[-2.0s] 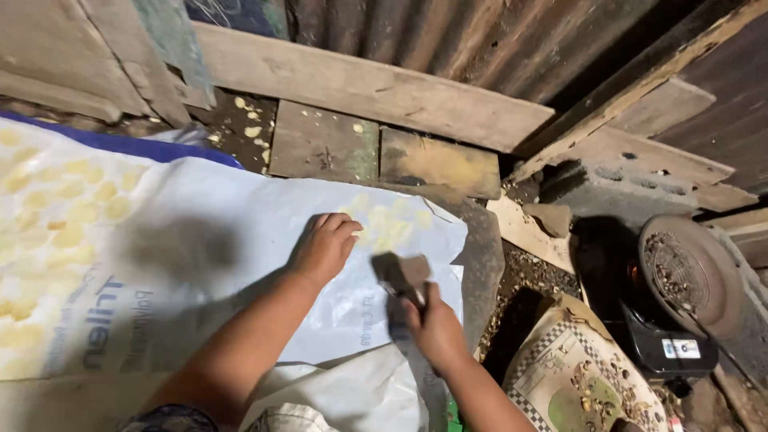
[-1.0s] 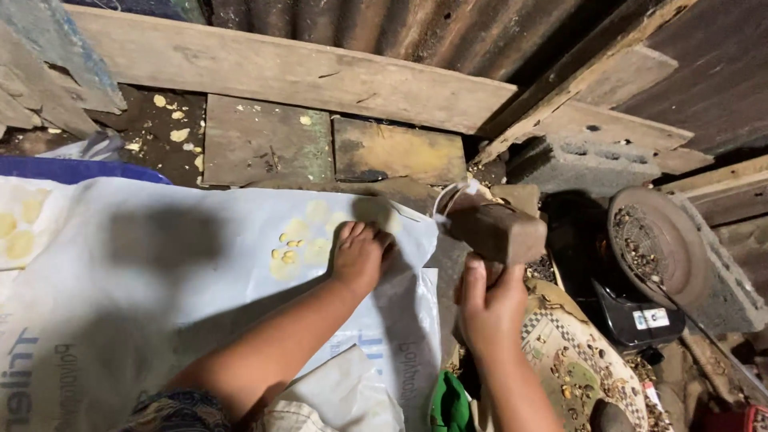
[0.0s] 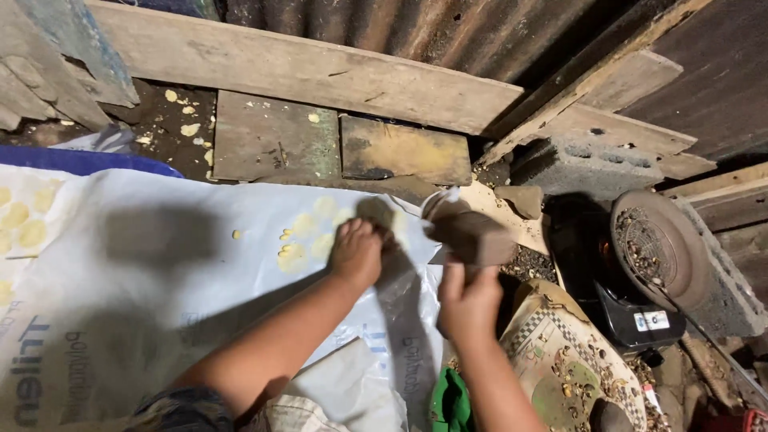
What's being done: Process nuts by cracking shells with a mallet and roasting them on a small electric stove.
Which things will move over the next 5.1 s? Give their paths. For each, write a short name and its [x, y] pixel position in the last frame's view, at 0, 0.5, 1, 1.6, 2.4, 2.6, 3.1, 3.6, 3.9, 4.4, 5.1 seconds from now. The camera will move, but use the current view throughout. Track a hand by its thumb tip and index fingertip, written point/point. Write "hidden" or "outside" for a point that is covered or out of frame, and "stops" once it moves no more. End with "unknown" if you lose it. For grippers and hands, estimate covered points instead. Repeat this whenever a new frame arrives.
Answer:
metal mallet with brown handle: [472, 239] [433, 232] [411, 233] [411, 259] [399, 249] [394, 248] [383, 271] [391, 251] [375, 264] [343, 281] [345, 280]
left hand: [373, 240]/[370, 239] [235, 240]/[223, 215] [296, 251]/[288, 225] [356, 264]/[364, 259] [291, 246]/[290, 240] [343, 265]/[343, 262] [289, 250]/[286, 228] [256, 247]/[256, 247] [312, 281]/[317, 272] [241, 242]/[242, 219] [204, 215]/[207, 216]
right hand: [440, 262]/[454, 267] [421, 255]/[443, 258] [405, 248]/[423, 255] [401, 282]/[421, 285] [389, 274]/[410, 279] [387, 276]/[406, 279] [378, 289]/[401, 290] [388, 276]/[409, 282] [371, 289]/[391, 292] [338, 300]/[366, 293] [342, 312]/[365, 300]

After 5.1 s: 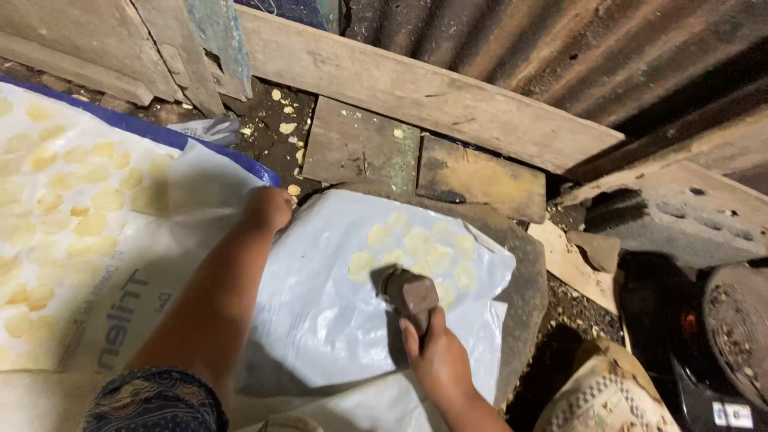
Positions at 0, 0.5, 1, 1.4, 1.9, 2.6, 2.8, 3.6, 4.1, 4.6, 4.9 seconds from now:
metal mallet with brown handle: [412, 296] [408, 346] [401, 357] [410, 299] [415, 288] [425, 300] [422, 303] [432, 248] [475, 264] [423, 276] [408, 282]
left hand: [286, 205]/[288, 207] [299, 140]/[299, 139] [270, 133]/[263, 133] [243, 147]/[245, 144] [182, 212]/[184, 190] [298, 165]/[305, 160] [292, 175]/[304, 163] [262, 155]/[270, 144] [388, 292]/[389, 286] [356, 270]/[359, 267] [354, 263]/[357, 261]
right hand: [405, 328]/[428, 321] [389, 316]/[398, 300] [421, 373]/[422, 367] [410, 333]/[430, 315] [411, 324]/[431, 314] [417, 328]/[439, 307] [414, 332]/[432, 313] [423, 279]/[437, 276] [449, 295]/[457, 317] [410, 302]/[434, 308] [398, 302]/[422, 306]

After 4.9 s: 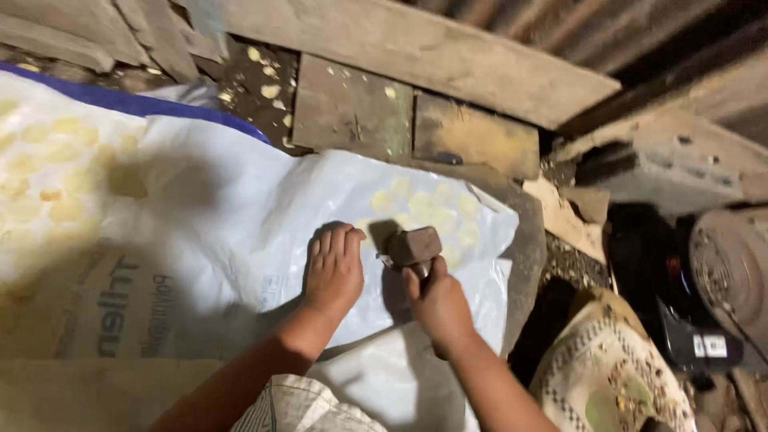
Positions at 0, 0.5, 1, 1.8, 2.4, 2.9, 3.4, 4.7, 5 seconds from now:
metal mallet with brown handle: [413, 250] [418, 224] [479, 275] [480, 267] [489, 301] stops
long-handled wire strainer: [724, 298] [724, 298] [724, 298] [724, 298] [724, 298] [722, 306] [744, 311] outside outside
perforated metal skimmer with wooden handle: hidden hidden hidden outside outside outside outside outside [730, 289]
scoop of roasted brown nuts: hidden hidden hidden hidden [732, 284] [732, 284] [728, 277] outside outside
left hand: [361, 234]/[363, 233] [355, 239]/[359, 217] [374, 205]/[352, 167] unknown
right hand: [406, 270]/[429, 272] [413, 262]/[434, 261] [467, 299]/[480, 302] [464, 288]/[479, 286] outside outside outside outside [753, 357]/[741, 345]

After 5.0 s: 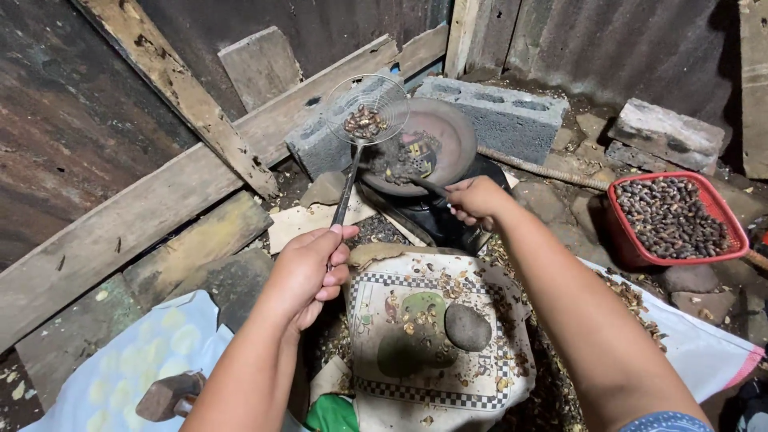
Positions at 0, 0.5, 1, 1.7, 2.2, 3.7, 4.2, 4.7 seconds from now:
long-handled wire strainer: [360, 144] [367, 151] [392, 168] [407, 181] [422, 179] [441, 179] stops
perforated metal skimmer with wooden handle: [412, 163] [410, 148] [596, 106] [700, 204] stops
round grey stone: [467, 326] [467, 326] [467, 326] [467, 326] [467, 326] [687, 293] [519, 334] [456, 361]
apple-print cloth with checkered border: [432, 336] [432, 336] [432, 336] [432, 336] [432, 336] [490, 317] [422, 331] [434, 340]
scoop of roasted brown nuts: [365, 122] [371, 130] [392, 146] [408, 161] stops
left hand: [335, 225]/[355, 232] [340, 229]/[357, 235] [387, 235]/[400, 241] [423, 333]/[403, 300] [397, 351]/[395, 340] [488, 289]/[486, 261] [352, 317]/[347, 302] [359, 301]/[364, 295]
right hand: [449, 198]/[449, 192] [470, 207]/[460, 188] [585, 216]/[599, 199] [418, 249]/[408, 250] [488, 227]/[482, 214] [684, 304]/[700, 252] [523, 361]/[512, 308] [504, 221]/[508, 200]

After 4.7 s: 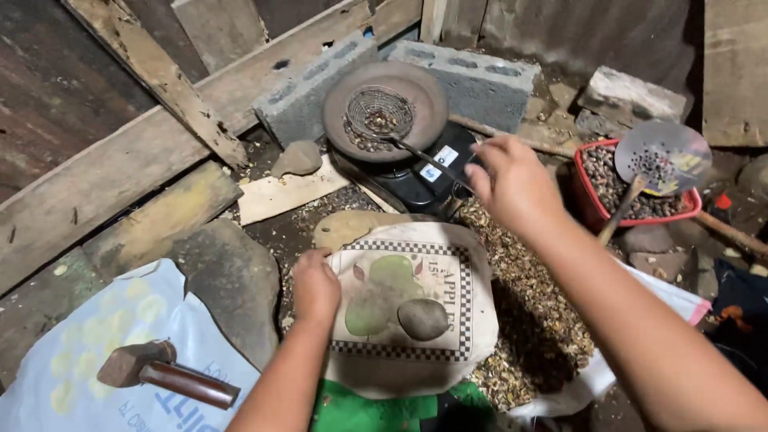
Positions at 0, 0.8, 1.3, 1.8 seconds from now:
long-handled wire strainer: [397, 139] [389, 132] [419, 188] [398, 142]
scoop of roasted brown nuts: [379, 122] [381, 112] [397, 164] [386, 281]
left hand: [327, 266]/[332, 261] [340, 260]/[326, 237] [391, 284]/[348, 242] [394, 287]/[392, 270]
right hand: [465, 179]/[469, 158] [457, 171]/[450, 162] [529, 251]/[517, 230] [503, 212]/[492, 191]

